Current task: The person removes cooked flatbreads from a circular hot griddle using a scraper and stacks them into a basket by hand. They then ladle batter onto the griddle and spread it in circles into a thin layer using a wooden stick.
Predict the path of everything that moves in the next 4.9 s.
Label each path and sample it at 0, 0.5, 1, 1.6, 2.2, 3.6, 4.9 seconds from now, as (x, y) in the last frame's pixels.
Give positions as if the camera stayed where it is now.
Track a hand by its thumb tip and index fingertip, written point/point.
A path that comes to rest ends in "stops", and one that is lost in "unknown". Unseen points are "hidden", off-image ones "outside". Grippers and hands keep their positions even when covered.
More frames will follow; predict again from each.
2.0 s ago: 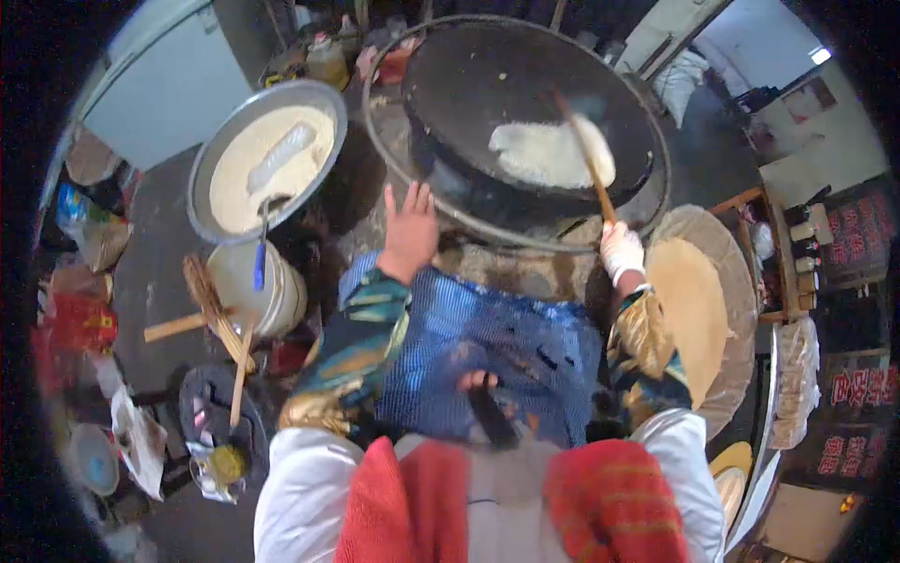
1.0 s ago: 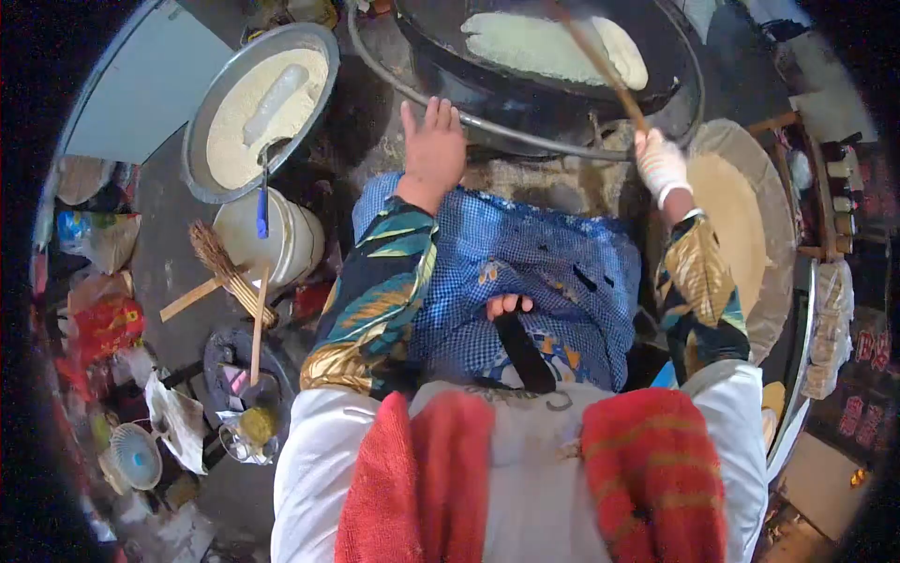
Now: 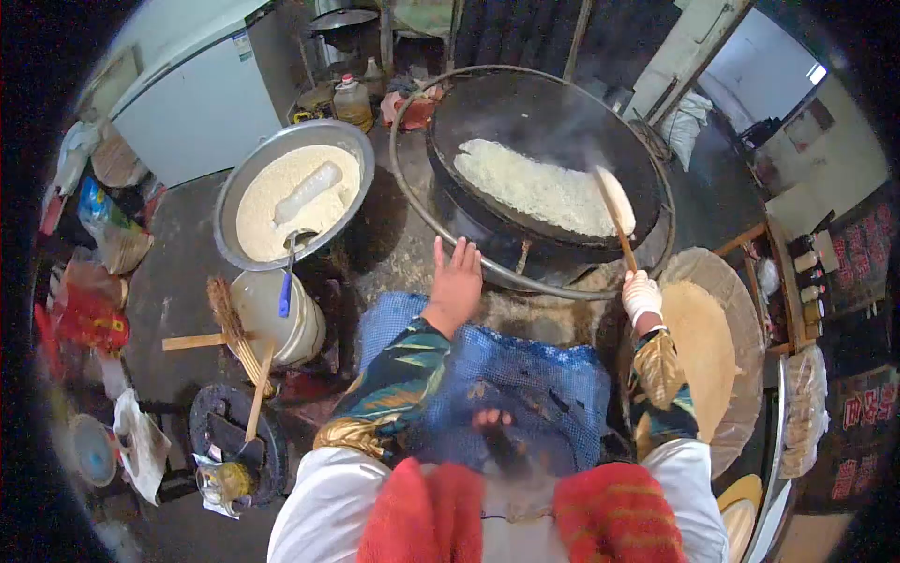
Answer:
long wooden spreading stick: (617, 225) (595, 222) (600, 212) (581, 205) (593, 207) (610, 212) (608, 210)
left hand: (473, 275)/(474, 251) (443, 251)/(443, 230) (513, 299)/(514, 275) (476, 275)/(476, 252) (455, 257)/(457, 235) (438, 247)/(436, 228) (443, 251)/(443, 231)
right hand: (629, 272)/(637, 282) (616, 279)/(626, 285) (613, 265)/(623, 272) (606, 266)/(616, 275) (617, 275)/(627, 282) (628, 273)/(635, 282) (628, 271)/(635, 281)

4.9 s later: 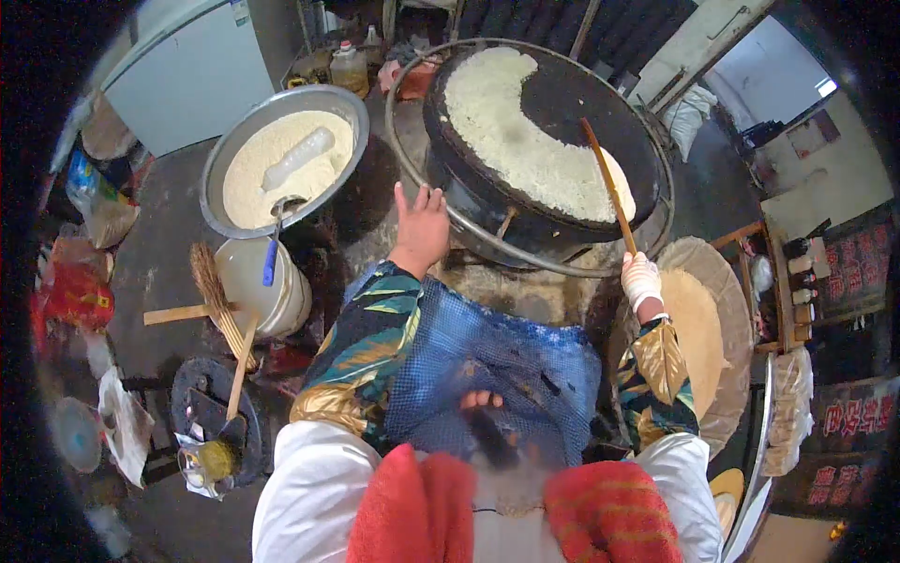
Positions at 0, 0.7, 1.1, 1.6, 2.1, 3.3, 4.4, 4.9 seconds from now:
long wooden spreading stick: (610, 190) (585, 194) (612, 197) (561, 194) (612, 193) (621, 212) (612, 214) (610, 210)
left hand: (437, 221)/(439, 200) (491, 269)/(492, 240) (465, 248)/(470, 222) (439, 221)/(440, 198) (505, 276)/(506, 247) (436, 224)/(435, 197) (455, 232)/(453, 212) (457, 223)/(456, 204)
right hand: (627, 253)/(634, 264) (618, 263)/(627, 269) (627, 262)/(635, 269) (601, 273)/(611, 277) (620, 254)/(627, 265) (628, 258)/(635, 265) (621, 270)/(628, 280) (620, 263)/(630, 269)

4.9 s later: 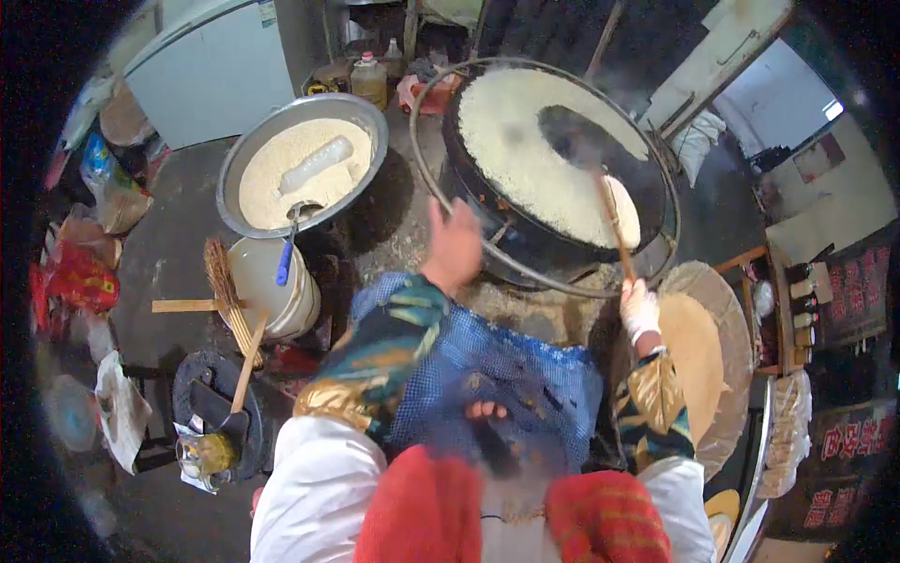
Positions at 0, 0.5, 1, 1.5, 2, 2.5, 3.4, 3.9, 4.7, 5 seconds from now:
long wooden spreading stick: (617, 232) (624, 227) (608, 233) (625, 224) (617, 222) (578, 215) (592, 223) (616, 222) (571, 229) (582, 300)
round rotating griddle with ring rail: (557, 159) (552, 163) (548, 165) (553, 165) (560, 158) (577, 159) (572, 159) (582, 164) stops
left hand: (471, 237)/(470, 219) (491, 276)/(495, 250) (467, 255)/(469, 232) (450, 236)/(449, 217) (490, 278)/(495, 250) (467, 258)/(469, 230) (484, 268)/(488, 242) (448, 243)/(452, 214) (476, 257)/(480, 238) (506, 297)/(515, 267)
right hand: (625, 283)/(634, 289) (632, 283)/(639, 290) (621, 289)/(631, 297) (631, 282)/(640, 289) (625, 288)/(634, 295) (609, 285)/(616, 290) (610, 280)/(617, 290) (623, 283)/(625, 294) (602, 314)/(608, 314) (605, 390)/(614, 389)

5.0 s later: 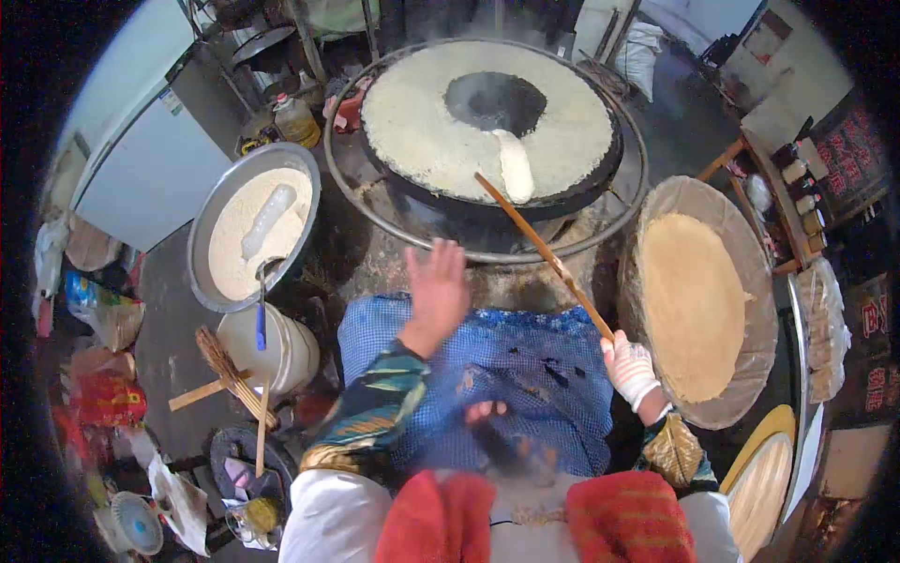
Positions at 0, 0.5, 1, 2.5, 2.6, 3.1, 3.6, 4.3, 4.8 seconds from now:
long wooden spreading stick: (548, 258) (532, 165) (520, 167) (525, 146) (535, 151) (532, 143) (546, 142) (524, 150) (541, 144)
round rotating griddle with ring rail: (489, 122) (478, 117) (452, 122) (465, 132) (465, 137) (466, 131) (459, 120) stops
left hand: (459, 284)/(457, 251) (446, 273)/(443, 244) (447, 271)/(444, 242) (462, 278)/(459, 248) (449, 275)/(442, 243) (386, 241)/(382, 217) (455, 270)/(452, 241) (366, 228)/(364, 206) (478, 277)/(472, 251)
right hand: (603, 346)/(614, 341) (574, 225)/(586, 229) (568, 226)/(582, 230) (566, 200)/(579, 203) (579, 208)/(592, 212) (582, 203)/(596, 206) (587, 200)/(600, 205) (582, 212)/(595, 216) (580, 204)/(593, 210)

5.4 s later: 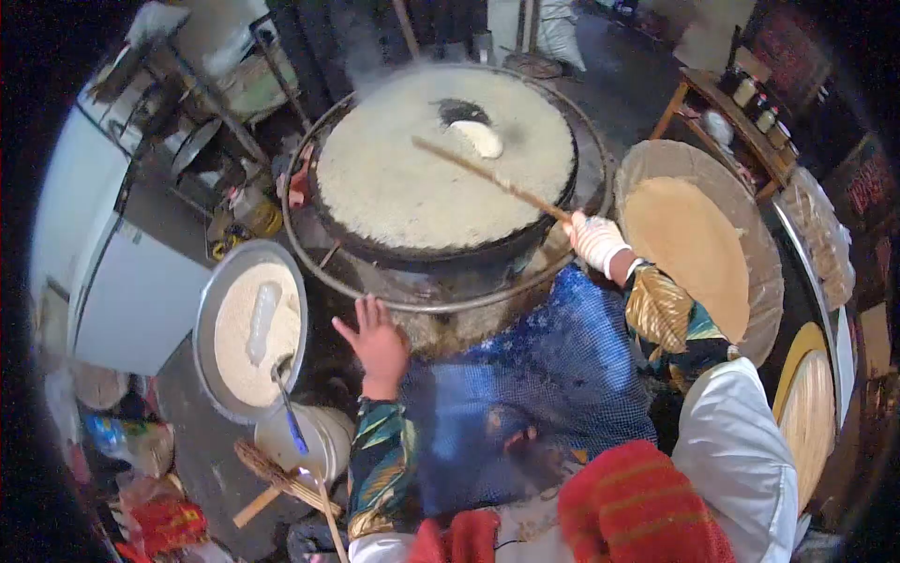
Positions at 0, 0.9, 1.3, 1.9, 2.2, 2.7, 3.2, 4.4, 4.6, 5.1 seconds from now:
long wooden spreading stick: (495, 180) (500, 187) (533, 171) (526, 170) (523, 173) (520, 170) (518, 209) (482, 210) (463, 187) (443, 207)
metal ladle with blue handle: (285, 394) (285, 394) (285, 394) (285, 394) (285, 394) (285, 394) hidden (286, 392) (287, 394) (252, 327)
left hand: (396, 329)/(380, 301) (412, 330)/(393, 303) (481, 323)/(467, 296) (389, 329)/(374, 303) (451, 318)/(451, 297) (365, 302)/(363, 304) (324, 282)/(324, 280) (307, 428)/(295, 418) (305, 431)/(294, 422) (290, 383)/(263, 369)
right hand: (569, 225)/(581, 227) (572, 234)/(582, 233) (589, 220)/(599, 224) (583, 221)/(594, 224) (580, 223)/(592, 223) (595, 210)/(608, 212) (542, 282)/(542, 266) (489, 259)/(493, 245) (487, 248)/(483, 237) (451, 255)/(453, 245)

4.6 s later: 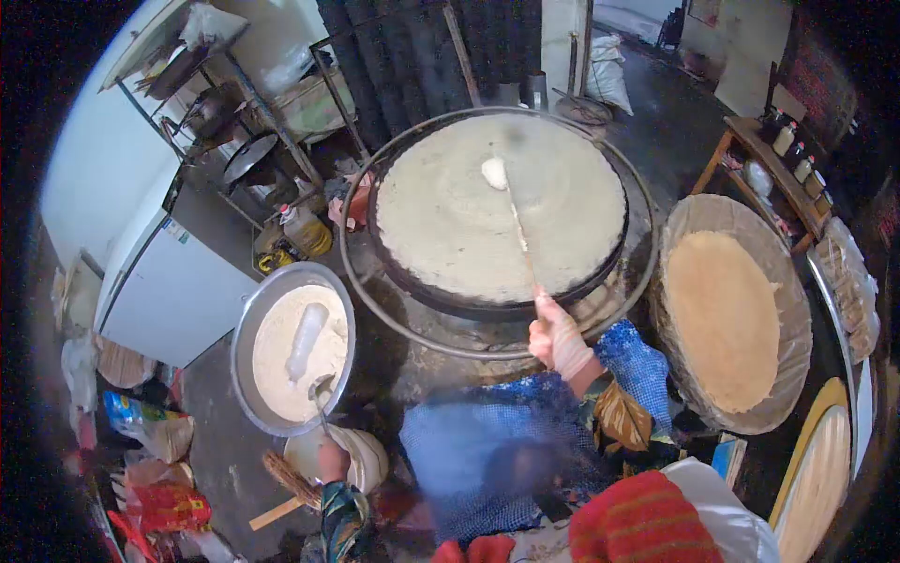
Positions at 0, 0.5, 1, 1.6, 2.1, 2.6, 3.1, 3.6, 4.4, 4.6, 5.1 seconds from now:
long wooden spreading stick: (523, 239) (503, 258) (506, 267) (584, 254) (459, 281) (580, 223) (470, 281) (578, 230) (564, 218) (505, 250) (503, 220)
metal ladle with blue handle: (322, 412) (302, 349) (462, 212) (395, 285) (326, 408) stops
left hand: (337, 451)/(327, 440) (338, 409)/(311, 391) (475, 269)/(461, 238) (390, 318)/(401, 323) (330, 432)/(334, 433) (306, 386)/(294, 376) (440, 352)/(422, 337) (411, 356)/(407, 343) (435, 352)/(433, 337) (477, 367)/(470, 352) (539, 368)/(532, 350)
right hand: (542, 301)/(538, 289) (508, 305)/(509, 294) (517, 336)/(514, 322) (593, 311)/(597, 286) (501, 342)/(494, 330) (589, 284)/(585, 294) (507, 323)/(502, 352) (593, 291)/(584, 290) (585, 260)/(591, 296) (536, 315)/(534, 297) (562, 279)/(551, 254)

